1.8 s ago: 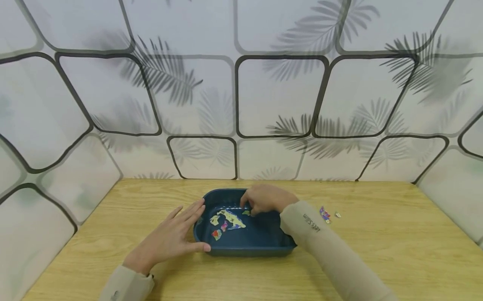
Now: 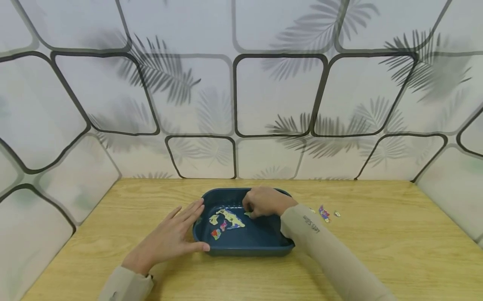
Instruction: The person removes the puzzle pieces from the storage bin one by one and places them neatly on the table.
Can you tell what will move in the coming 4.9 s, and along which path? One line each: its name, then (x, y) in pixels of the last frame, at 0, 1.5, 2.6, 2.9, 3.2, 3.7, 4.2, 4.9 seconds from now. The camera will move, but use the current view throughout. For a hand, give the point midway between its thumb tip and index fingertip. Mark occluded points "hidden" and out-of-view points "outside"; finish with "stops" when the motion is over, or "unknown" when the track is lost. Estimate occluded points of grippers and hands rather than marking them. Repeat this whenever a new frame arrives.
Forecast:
small green puzzle piece: (248, 214) (270, 196) (299, 197) (309, 198) (320, 200) (332, 203) (339, 208) (346, 210)
right hand: (248, 216) (271, 199) (300, 199) (309, 200) (319, 201) (333, 206) (341, 211) (348, 212)

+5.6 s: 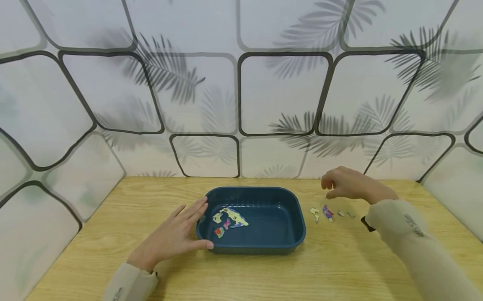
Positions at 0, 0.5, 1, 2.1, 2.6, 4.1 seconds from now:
right hand: (323, 194) (302, 191) (279, 192) (244, 208) (238, 214) (233, 220)

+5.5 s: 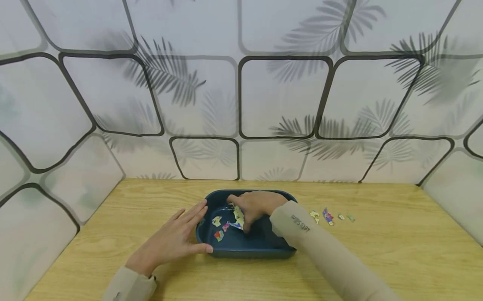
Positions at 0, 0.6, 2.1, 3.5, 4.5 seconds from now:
large yellow and blue puzzle piece: (239, 217) (247, 205) (291, 196) (330, 201) (357, 210)
right hand: (234, 216) (243, 204) (286, 195) (325, 199) (354, 211)

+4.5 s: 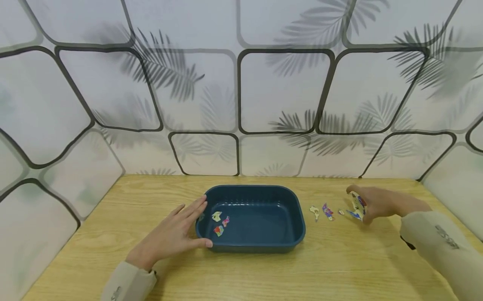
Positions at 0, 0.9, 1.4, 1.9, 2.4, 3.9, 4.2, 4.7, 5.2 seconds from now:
large yellow and blue puzzle piece: (357, 207) (364, 214) (365, 214) (364, 214) (363, 214) (368, 219) stops
right hand: (354, 207) (363, 216) (361, 216) (360, 216) (358, 213) (306, 181) (296, 180) (280, 181) (260, 185)

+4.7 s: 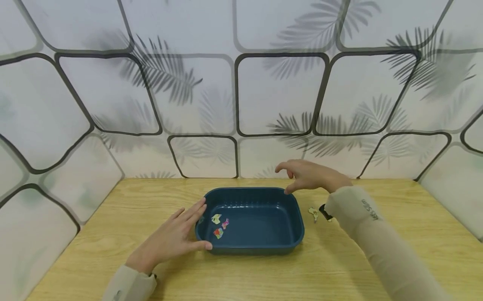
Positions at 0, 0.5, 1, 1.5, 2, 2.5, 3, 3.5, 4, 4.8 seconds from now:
small pink puzzle piece: (225, 223) (225, 223) (225, 223) (225, 223) (225, 223) (225, 223) (225, 223) (225, 224) (226, 222) (242, 212)
right hand: (278, 182) (258, 187) (242, 197) (234, 210) (233, 223) (230, 223) (227, 225) (225, 226) (226, 224) (241, 213)

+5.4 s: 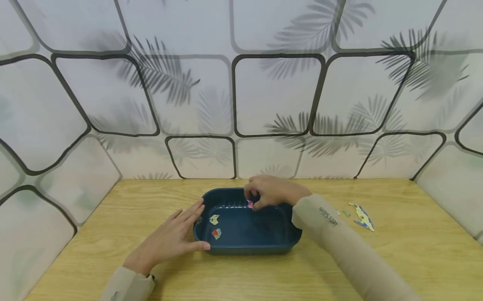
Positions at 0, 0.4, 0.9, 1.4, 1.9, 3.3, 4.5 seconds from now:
small pink puzzle piece: (251, 204) (263, 199) (280, 196) (296, 194) (312, 192) (348, 200) (372, 213)
right hand: (251, 205) (263, 201) (280, 197) (295, 195) (311, 195) (347, 202) (371, 213)

